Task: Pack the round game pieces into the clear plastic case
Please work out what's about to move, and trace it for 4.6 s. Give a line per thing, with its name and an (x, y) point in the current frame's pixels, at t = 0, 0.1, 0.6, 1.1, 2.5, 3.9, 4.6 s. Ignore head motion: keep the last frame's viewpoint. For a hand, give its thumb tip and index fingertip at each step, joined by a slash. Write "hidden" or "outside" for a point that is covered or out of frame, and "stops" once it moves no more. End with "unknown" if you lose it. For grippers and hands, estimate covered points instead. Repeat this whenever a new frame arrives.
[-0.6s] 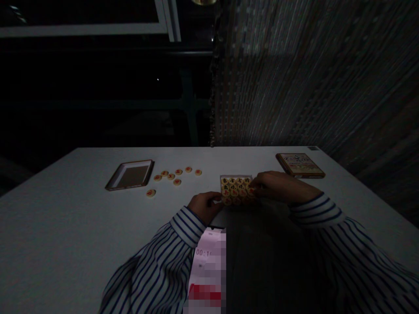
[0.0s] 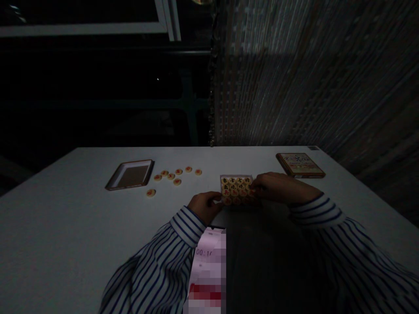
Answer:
left hand: (223, 204)/(223, 197) (222, 205)/(223, 196) (223, 205)/(223, 197) (222, 205)/(223, 196) (220, 200)/(220, 193) (176, 181)/(174, 176) (177, 186)/(175, 179)
right hand: (258, 192)/(254, 192) (259, 192)/(254, 193) (258, 192)/(252, 191) (258, 193)/(253, 192) (254, 172)/(249, 169) (229, 168)/(224, 162) (184, 178)/(176, 173)

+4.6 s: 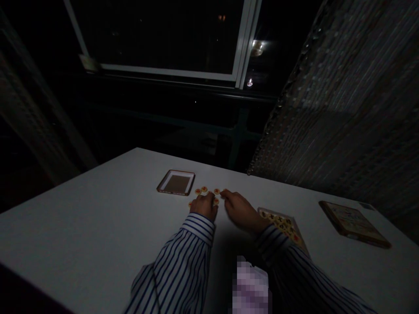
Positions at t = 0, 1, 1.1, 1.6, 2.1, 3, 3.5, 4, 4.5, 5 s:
round wooden game piece with red character: (215, 202) (217, 198) (218, 196) (226, 195) (241, 202) (263, 213) (272, 206) (275, 221) (274, 224) (271, 221)
left hand: (215, 206)/(213, 197) (217, 198)/(215, 192) (218, 198)/(215, 191) (225, 198)/(223, 192) (240, 208)/(237, 198) (261, 218)/(260, 208) (269, 213)/(264, 202) (271, 219)/(269, 214) (271, 223)/(270, 219) (270, 221)/(266, 218)
right hand: (227, 200)/(219, 193) (228, 204)/(218, 194) (229, 202)/(219, 193) (237, 198)/(228, 189) (252, 203)/(244, 195) (269, 215)/(262, 210) (280, 208)/(273, 203) (280, 220)/(272, 217) (278, 224)/(269, 220) (280, 220)/(270, 213)

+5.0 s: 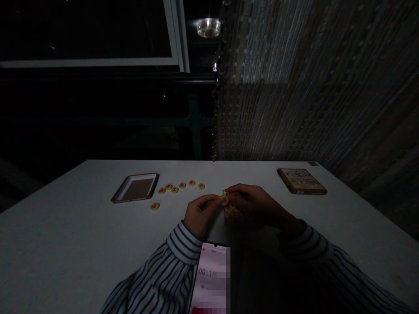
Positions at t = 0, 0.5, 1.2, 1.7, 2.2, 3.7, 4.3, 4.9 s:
round wooden game piece with red character: (225, 201) (224, 200) (225, 205) (224, 203) (224, 200) (250, 188) (252, 196) (253, 199)
left hand: (223, 201)/(222, 199) (223, 201)/(221, 200) (226, 204)/(222, 202) (223, 201)/(222, 200) (223, 200)/(222, 198) (226, 218)/(226, 211) stops
right hand: (231, 197)/(224, 194) (228, 201)/(224, 196) (228, 204)/(224, 203) (228, 204)/(223, 199) (226, 205)/(222, 198) (251, 191)/(248, 186) (253, 198)/(251, 196) (255, 201)/(251, 197)

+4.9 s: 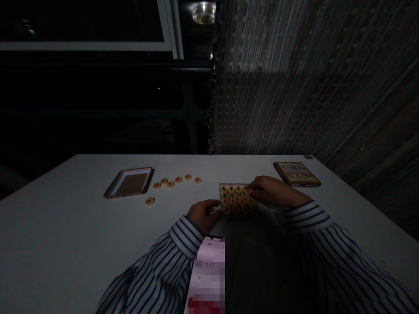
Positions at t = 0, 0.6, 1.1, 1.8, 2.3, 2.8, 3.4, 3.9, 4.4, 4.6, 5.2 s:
right hand: (251, 194)/(247, 190) (252, 194)/(248, 191) (252, 194)/(247, 192) (251, 194)/(245, 191) (251, 194)/(244, 192) (255, 181)/(249, 179) (255, 188)/(250, 189) (256, 199)/(247, 200) (256, 201)/(246, 202) (257, 201)/(247, 202) (254, 193)/(246, 188)

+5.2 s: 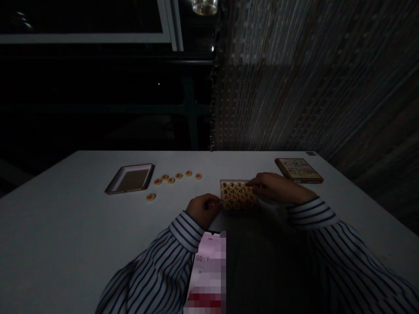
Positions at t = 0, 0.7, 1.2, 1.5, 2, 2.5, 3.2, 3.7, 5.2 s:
left hand: (220, 205)/(220, 203) (220, 205)/(219, 202) (217, 201)/(218, 201) (213, 199)/(215, 198) (212, 198)/(213, 198) (206, 194)/(209, 191) (149, 186)/(151, 185) (144, 193)/(143, 188) (153, 199)/(152, 191)
right hand: (255, 189)/(248, 185) (254, 190)/(248, 188) (256, 178)/(249, 175) (255, 176)/(248, 173) (255, 174)/(247, 170) (253, 170)/(245, 166) (219, 166)/(212, 160) (171, 167)/(164, 163) (161, 199)/(154, 194)

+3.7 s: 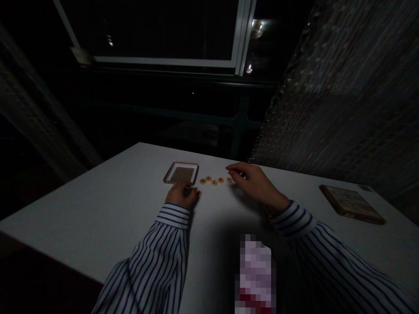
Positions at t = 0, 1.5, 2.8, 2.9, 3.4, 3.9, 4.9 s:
round wooden game piece with red character: (198, 194) (197, 194) (196, 187) (197, 186) (210, 189) (231, 198) (260, 196)
left hand: (196, 189)/(193, 185) (197, 196)/(197, 189) (198, 189)/(195, 181) (199, 189)/(196, 181) (211, 192)/(210, 183) (233, 202)/(233, 193) (262, 200)/(262, 192)
right hand: (233, 172)/(225, 168) (210, 197)/(202, 192) (212, 193)/(206, 187) (215, 191)/(208, 184) (232, 193)/(223, 184) (257, 196)/(246, 183) (283, 192)/(272, 185)

